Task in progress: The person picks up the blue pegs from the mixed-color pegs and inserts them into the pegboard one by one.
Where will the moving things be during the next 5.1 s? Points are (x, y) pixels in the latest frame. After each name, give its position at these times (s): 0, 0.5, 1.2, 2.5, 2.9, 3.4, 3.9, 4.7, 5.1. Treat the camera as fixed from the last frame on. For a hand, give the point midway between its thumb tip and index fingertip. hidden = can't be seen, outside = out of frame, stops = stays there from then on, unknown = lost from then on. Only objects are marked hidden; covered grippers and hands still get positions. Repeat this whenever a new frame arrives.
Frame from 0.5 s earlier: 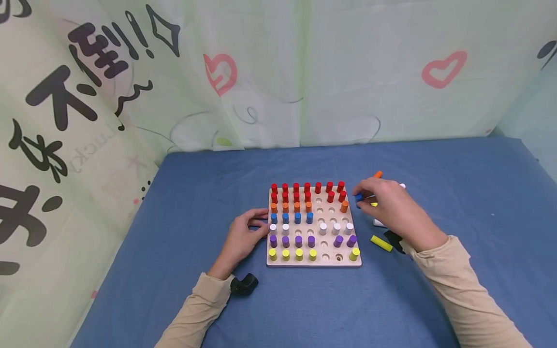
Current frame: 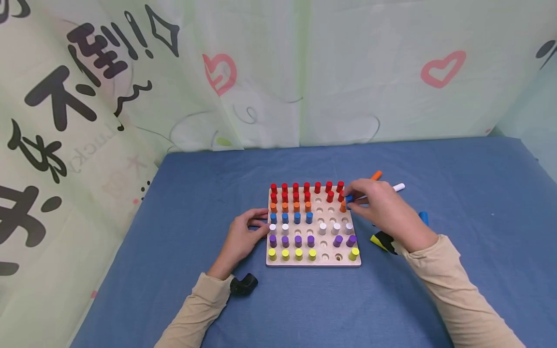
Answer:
blue cylindrical peg: (350, 199) (342, 203) (330, 210) (323, 215) stops
right hand: (352, 203) (345, 206) (335, 210) (328, 215) (328, 214) (329, 217) (324, 219) (340, 208) (350, 207)

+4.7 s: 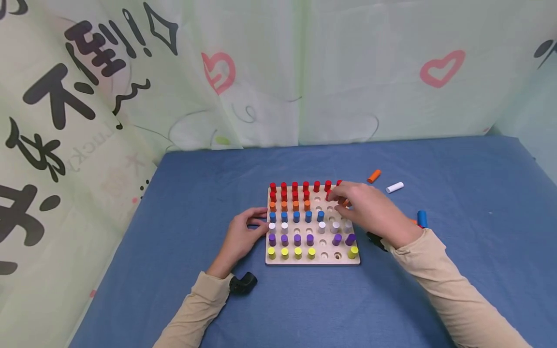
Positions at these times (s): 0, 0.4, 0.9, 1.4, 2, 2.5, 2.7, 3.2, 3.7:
right hand: (339, 207) (348, 205) (367, 206) (385, 210) (399, 213) (409, 213) (412, 213) (418, 214) (421, 214)

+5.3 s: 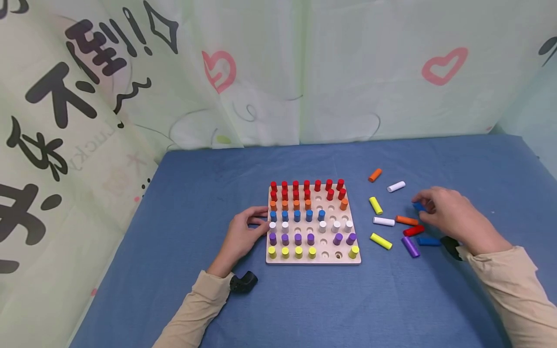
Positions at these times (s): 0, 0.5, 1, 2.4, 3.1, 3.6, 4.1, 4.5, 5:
blue cylindrical peg: (419, 207) (414, 204) (404, 204) (371, 201) (360, 203) (353, 205) (345, 207) (340, 209) (335, 210)
right hand: (420, 209) (415, 207) (404, 206) (371, 204) (361, 208) (355, 210) (348, 210) (343, 212) (338, 213)

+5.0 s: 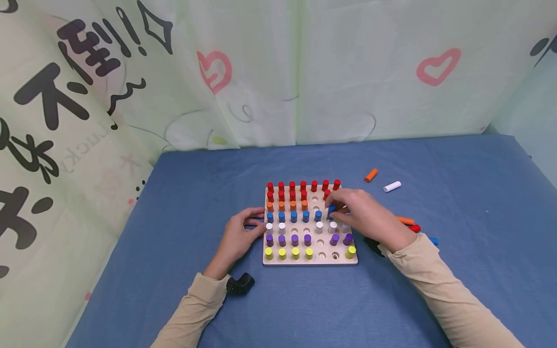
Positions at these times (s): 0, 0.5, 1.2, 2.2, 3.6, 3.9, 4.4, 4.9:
right hand: (335, 213) (333, 216) (333, 216) (350, 216) (400, 229) (408, 236) (419, 241) (422, 245)

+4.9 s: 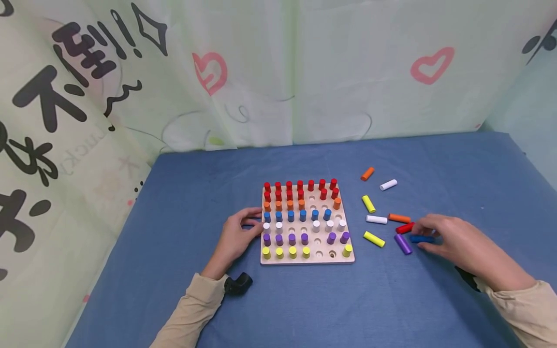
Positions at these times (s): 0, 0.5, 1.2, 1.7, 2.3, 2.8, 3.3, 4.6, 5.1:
blue cylindrical peg: (422, 239) (421, 238) (420, 233) (410, 226) (397, 220) (383, 216) (369, 211) (344, 210) (340, 212)
right hand: (418, 242) (418, 240) (417, 233) (408, 227) (395, 222) (383, 217) (370, 213) (348, 212) (344, 214)

